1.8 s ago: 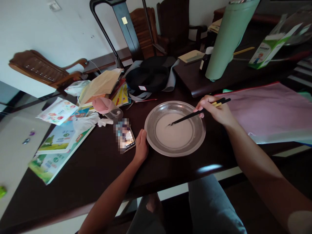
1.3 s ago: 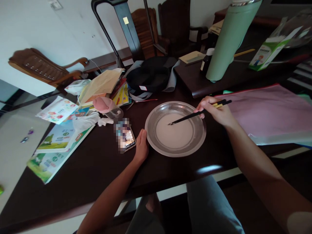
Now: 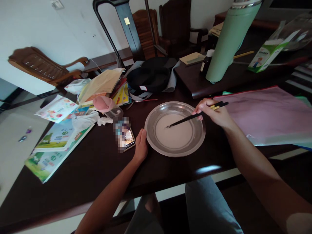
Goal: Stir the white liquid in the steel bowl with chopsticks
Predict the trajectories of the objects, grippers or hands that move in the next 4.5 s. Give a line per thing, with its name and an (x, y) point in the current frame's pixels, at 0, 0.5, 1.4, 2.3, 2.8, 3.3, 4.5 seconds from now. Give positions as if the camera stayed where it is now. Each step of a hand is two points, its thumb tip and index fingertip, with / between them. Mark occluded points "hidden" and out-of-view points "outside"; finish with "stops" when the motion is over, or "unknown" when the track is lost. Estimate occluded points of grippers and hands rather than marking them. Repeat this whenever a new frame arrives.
pair of black chopsticks: (198, 115) (206, 111) (207, 112) (205, 114) (204, 116) (198, 118) (206, 114)
right hand: (200, 105)/(199, 113) (206, 99)/(205, 110) (207, 99)/(206, 110) (204, 101)/(204, 111) (205, 100)/(205, 111) (201, 104)/(200, 113) (206, 100)/(205, 111)

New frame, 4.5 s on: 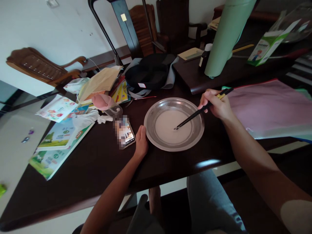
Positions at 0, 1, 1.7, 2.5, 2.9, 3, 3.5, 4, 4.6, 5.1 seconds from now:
pair of black chopsticks: (204, 109) (195, 112) (204, 108) (202, 108) (201, 107) (201, 110) (197, 113) (194, 113) (203, 106) (204, 109)
left hand: (144, 126)/(146, 135) (144, 126)/(147, 134) (145, 126)/(147, 134) (144, 125)/(147, 134) (136, 124)/(149, 133) (140, 124)/(149, 134) (144, 126)/(145, 123) (150, 129)/(149, 118) unknown
right hand: (203, 94)/(203, 106) (197, 100)/(196, 108) (203, 94)/(202, 105) (201, 95)/(201, 106) (201, 95)/(200, 106) (200, 97)/(199, 108) (198, 99)/(198, 109) (196, 101)/(195, 109) (202, 94)/(201, 105) (202, 95)/(201, 107)

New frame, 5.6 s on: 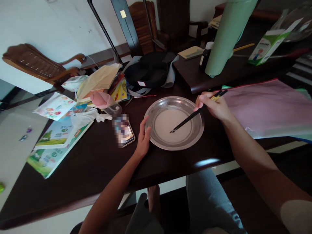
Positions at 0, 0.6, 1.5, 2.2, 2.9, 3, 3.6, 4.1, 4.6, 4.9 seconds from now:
pair of black chopsticks: (199, 111) (196, 107) (200, 106) (195, 111) (205, 107) (197, 111) (201, 106) (204, 106) (199, 110) (205, 106)
right hand: (200, 96)/(199, 107) (199, 97)/(197, 106) (201, 94)/(199, 105) (197, 100)/(196, 108) (205, 93)/(202, 105) (199, 98)/(198, 108) (203, 93)/(200, 104) (204, 92)/(202, 104) (200, 96)/(199, 107) (205, 91)/(202, 104)

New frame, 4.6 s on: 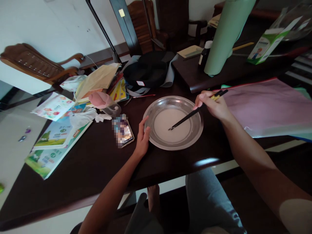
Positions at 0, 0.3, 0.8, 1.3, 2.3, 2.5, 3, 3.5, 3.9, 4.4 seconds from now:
pair of black chopsticks: (198, 110) (204, 105) (203, 107) (196, 110) (197, 106) (201, 109) (197, 110) (199, 105) (200, 105) (204, 105)
left hand: (148, 127)/(148, 118) (149, 127)/(148, 118) (149, 127)/(148, 118) (148, 127)/(148, 118) (148, 128)/(148, 118) (149, 127)/(148, 117) (149, 127)/(147, 116) (145, 125)/(142, 115) stops
right hand: (199, 96)/(198, 106) (204, 91)/(201, 103) (203, 92)/(201, 104) (198, 97)/(197, 107) (199, 94)/(198, 104) (201, 94)/(200, 106) (199, 95)/(198, 106) (202, 92)/(199, 103) (202, 92)/(200, 103) (204, 90)/(202, 103)

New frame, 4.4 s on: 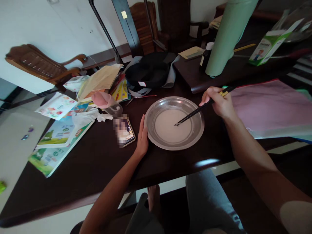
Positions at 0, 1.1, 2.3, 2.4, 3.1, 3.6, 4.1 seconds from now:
pair of black chopsticks: (205, 106) (197, 109) (196, 111) (201, 106) (198, 111) (196, 109) (200, 106)
right hand: (206, 91)/(204, 104) (199, 97)/(198, 106) (199, 98)/(198, 108) (202, 94)/(201, 104) (199, 97)/(198, 107) (199, 98)/(197, 107) (202, 95)/(200, 104)

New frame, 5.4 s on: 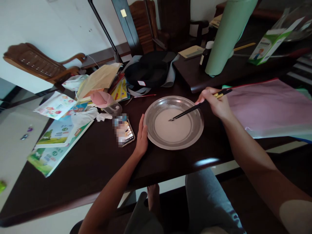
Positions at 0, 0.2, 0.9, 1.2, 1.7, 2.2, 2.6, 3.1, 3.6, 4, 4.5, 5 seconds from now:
pair of black chopsticks: (201, 105) (198, 111) (200, 105) (194, 110) (197, 107) (197, 106) (197, 107) (201, 105) (204, 104) (203, 104) (204, 106) (202, 108)
right hand: (202, 92)/(200, 104) (200, 96)/(198, 106) (201, 93)/(200, 103) (196, 98)/(196, 107) (198, 96)/(197, 105) (200, 95)/(198, 105) (199, 96)/(198, 105) (202, 93)/(200, 103) (205, 90)/(203, 103) (204, 92)/(202, 103) (205, 91)/(202, 104) (202, 93)/(200, 105)

